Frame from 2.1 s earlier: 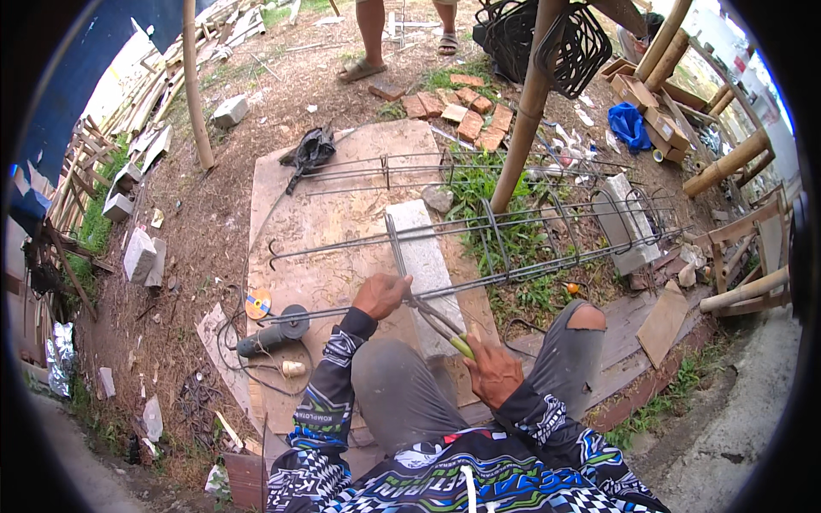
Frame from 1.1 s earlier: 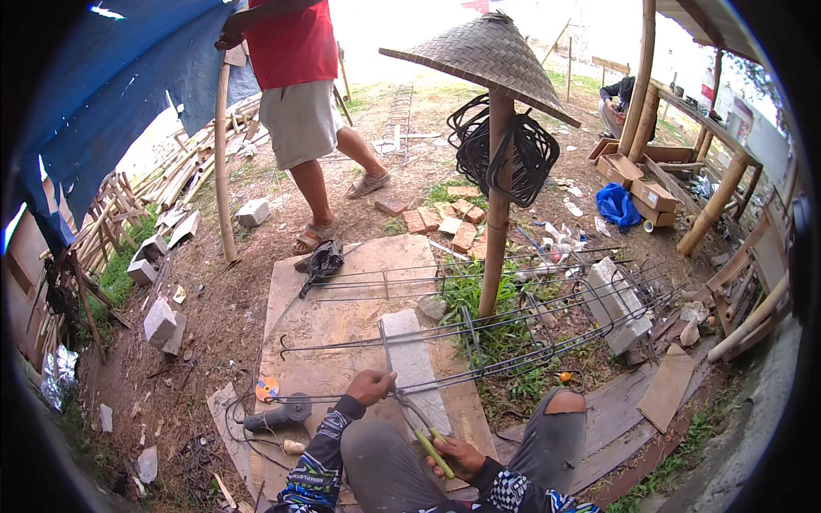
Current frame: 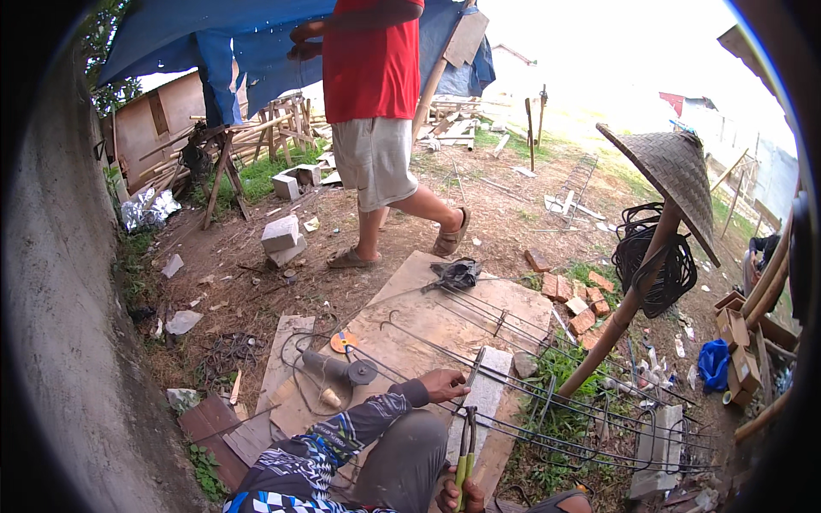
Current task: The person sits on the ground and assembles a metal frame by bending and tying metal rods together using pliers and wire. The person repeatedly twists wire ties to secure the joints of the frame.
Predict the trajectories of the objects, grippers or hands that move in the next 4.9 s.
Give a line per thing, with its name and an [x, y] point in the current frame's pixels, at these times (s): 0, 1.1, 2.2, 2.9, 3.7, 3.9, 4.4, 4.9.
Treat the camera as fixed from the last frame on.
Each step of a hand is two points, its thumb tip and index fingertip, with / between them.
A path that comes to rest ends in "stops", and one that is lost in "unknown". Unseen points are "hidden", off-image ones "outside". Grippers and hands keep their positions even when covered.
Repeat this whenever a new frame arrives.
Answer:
thin tie wire: hidden [488, 380] [544, 418] [522, 405] [480, 374] [467, 372] hidden hidden
left hand: [469, 390]/[463, 387] [492, 363]/[495, 361] [557, 393]/[547, 404] [527, 392]/[521, 393] [478, 339]/[488, 351] [471, 341]/[473, 354] [464, 366]/[466, 361] [473, 359]/[478, 353]
right hand: [478, 485]/[458, 471] [470, 459]/[474, 448] [543, 430]/[529, 433] [529, 418]/[518, 424] [489, 387]/[480, 397] [479, 382]/[470, 392] [521, 370]/[520, 375] [511, 373]/[518, 371]

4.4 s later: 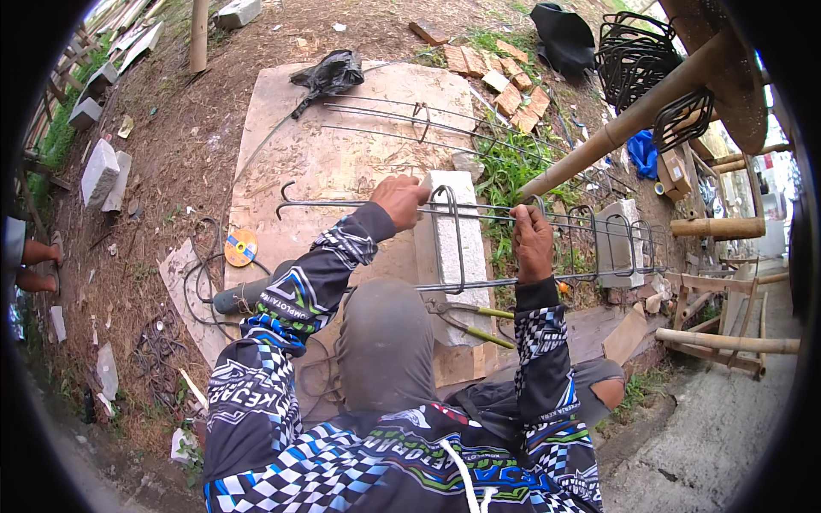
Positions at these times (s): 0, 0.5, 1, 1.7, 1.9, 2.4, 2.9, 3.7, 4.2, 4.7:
rebar cage frame: [520, 245] [513, 242] [498, 241] [538, 241] [538, 240] [532, 237] [528, 233] [524, 241] [525, 242] [536, 243]
thin tie wire: hidden hidden hidden hidden hidden hidden hidden hidden [473, 231] [454, 198]
left hand: [419, 208]/[419, 200] [431, 197]/[435, 188] [430, 196]/[432, 186] [401, 190]/[392, 190] [395, 188]/[388, 187] [400, 192]/[393, 192] [406, 193]/[396, 188] [447, 184]/[422, 189] [448, 185]/[426, 177] [442, 181]/[429, 176]
right hand: [515, 209]/[512, 213] [485, 201]/[489, 193] [491, 202]/[492, 196] [465, 200]/[467, 187] [465, 196]/[468, 184] [468, 199]/[472, 185] [468, 200]/[473, 186] [492, 196]/[496, 188] [493, 239]/[489, 238] [463, 218]/[465, 212]

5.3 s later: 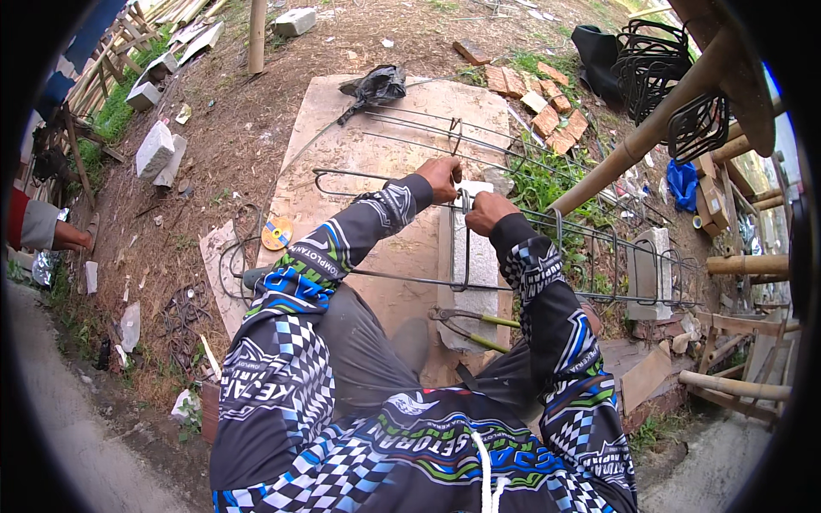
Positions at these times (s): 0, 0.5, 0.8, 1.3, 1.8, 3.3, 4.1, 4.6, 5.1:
left hand: [454, 194]/[456, 180] [458, 178]/[447, 168] [459, 179]/[448, 171] [463, 186]/[457, 187] [460, 187]/[453, 187] [472, 204]/[462, 197] [474, 192]/[463, 190] [469, 191]/[462, 187] [459, 197]/[454, 192]
right hand: [471, 216]/[478, 214] [462, 218]/[468, 215] [457, 224]/[463, 218] [467, 209]/[473, 211] [476, 190]/[481, 188] [472, 195]/[483, 192] [480, 195]/[485, 200] [481, 196]/[476, 188] [471, 180]/[481, 187]

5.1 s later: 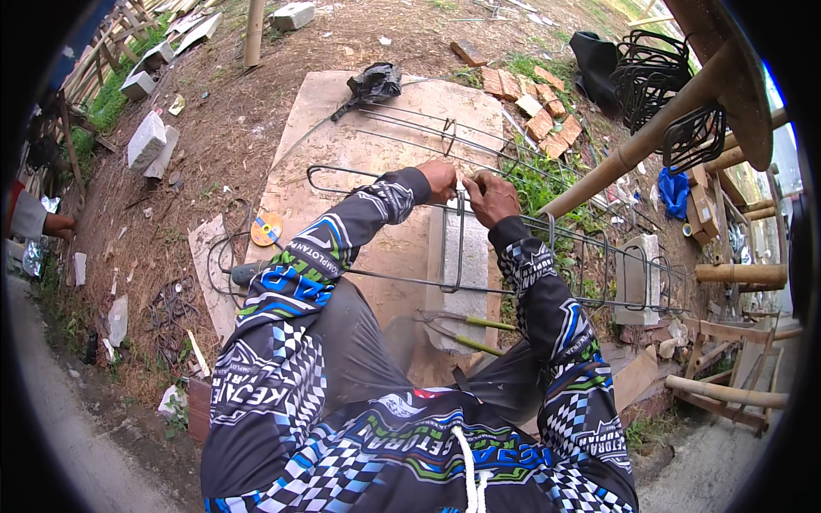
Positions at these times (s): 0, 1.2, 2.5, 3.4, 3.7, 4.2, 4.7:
green-handled pliers: [458, 328] [456, 330] [504, 180] [508, 218] [512, 193] [511, 217] [510, 193]
rebar cage frame: [539, 259] [536, 254] [528, 248] stops
thin tie wire: [462, 186] [465, 195] [470, 194] [474, 201] [468, 197] stops
right hand: [465, 182]/[475, 189] [469, 347]/[475, 317] [529, 177]/[516, 180] [520, 249]/[528, 222] [534, 202]/[532, 181] [519, 244]/[534, 220] [528, 191]/[558, 194]

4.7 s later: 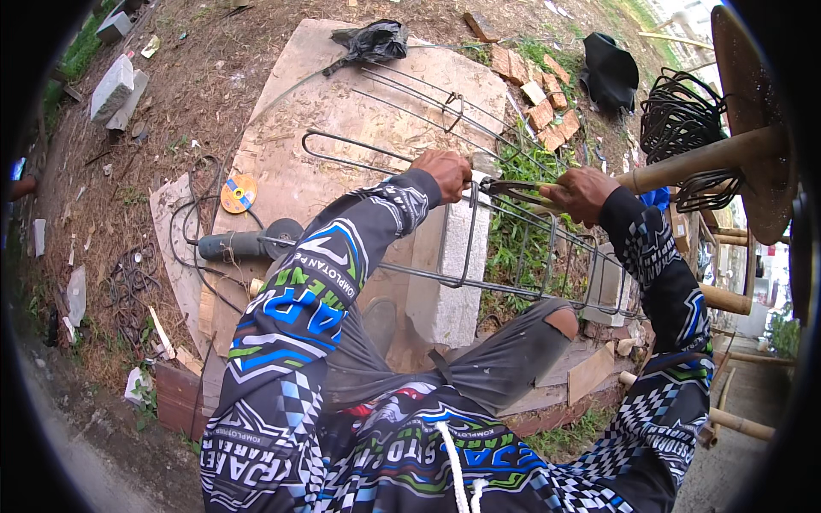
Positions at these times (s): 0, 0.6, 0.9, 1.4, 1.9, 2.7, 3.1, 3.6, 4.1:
green-handled pliers: [523, 192] [523, 211] [529, 186] [523, 200] [542, 175] [547, 149] [526, 139] [533, 154] [543, 171]
left hand: [462, 186]/[462, 185] [460, 184]/[461, 179] [460, 184]/[460, 179] [464, 186]/[463, 180] [550, 179]/[541, 158] [557, 161]/[545, 157] [525, 148]/[515, 127] [541, 161]/[534, 143] [557, 184]/[536, 155]
right hand: [543, 196]/[570, 203] [548, 245]/[554, 216] [558, 203]/[555, 165] [547, 203]/[564, 225] [552, 146]/[553, 150] [587, 104]/[571, 103] [567, 82]/[558, 94] [576, 106]/[569, 127] [573, 164]/[613, 127]

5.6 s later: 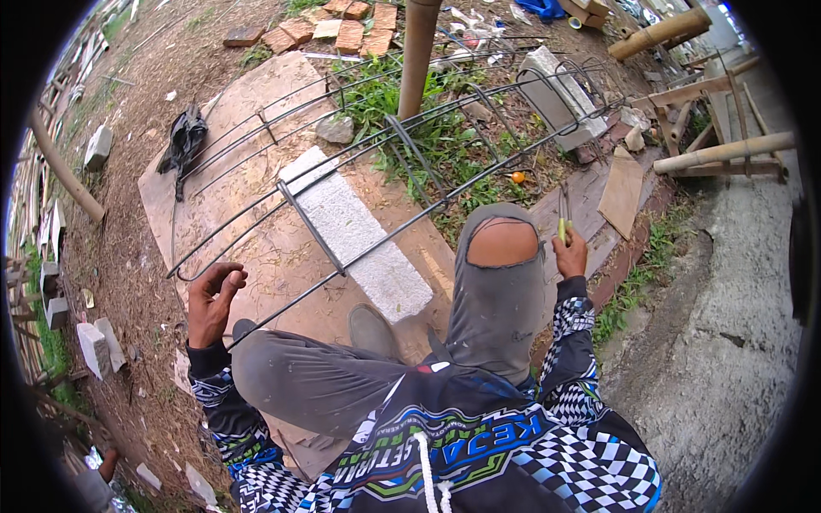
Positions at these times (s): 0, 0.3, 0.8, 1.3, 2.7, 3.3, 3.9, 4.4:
green-handled pliers: [563, 221] [554, 238] [538, 263] [538, 263] [538, 263] hidden hidden hidden
rebar cage frame: [408, 173] [408, 173] [427, 151] [412, 144] [412, 154] stops
thin tie wire: hidden hidden hidden hidden [679, 166] [131, 195] [104, 272] [118, 256]
left hand: [236, 273]/[241, 272] [272, 238]/[267, 233] [299, 182]/[292, 185] [212, 201]/[208, 204] [533, 231]/[495, 155] [107, 227]/[149, 204] [94, 280]/[111, 262] [105, 250]/[122, 255]
right hand: [554, 236]/[561, 226] [545, 271]/[557, 263] [541, 197]/[544, 193] [615, 218]/[625, 215] [688, 170]/[674, 173] [397, 329]/[397, 323] [439, 293]/[431, 309] [498, 243]/[472, 265]

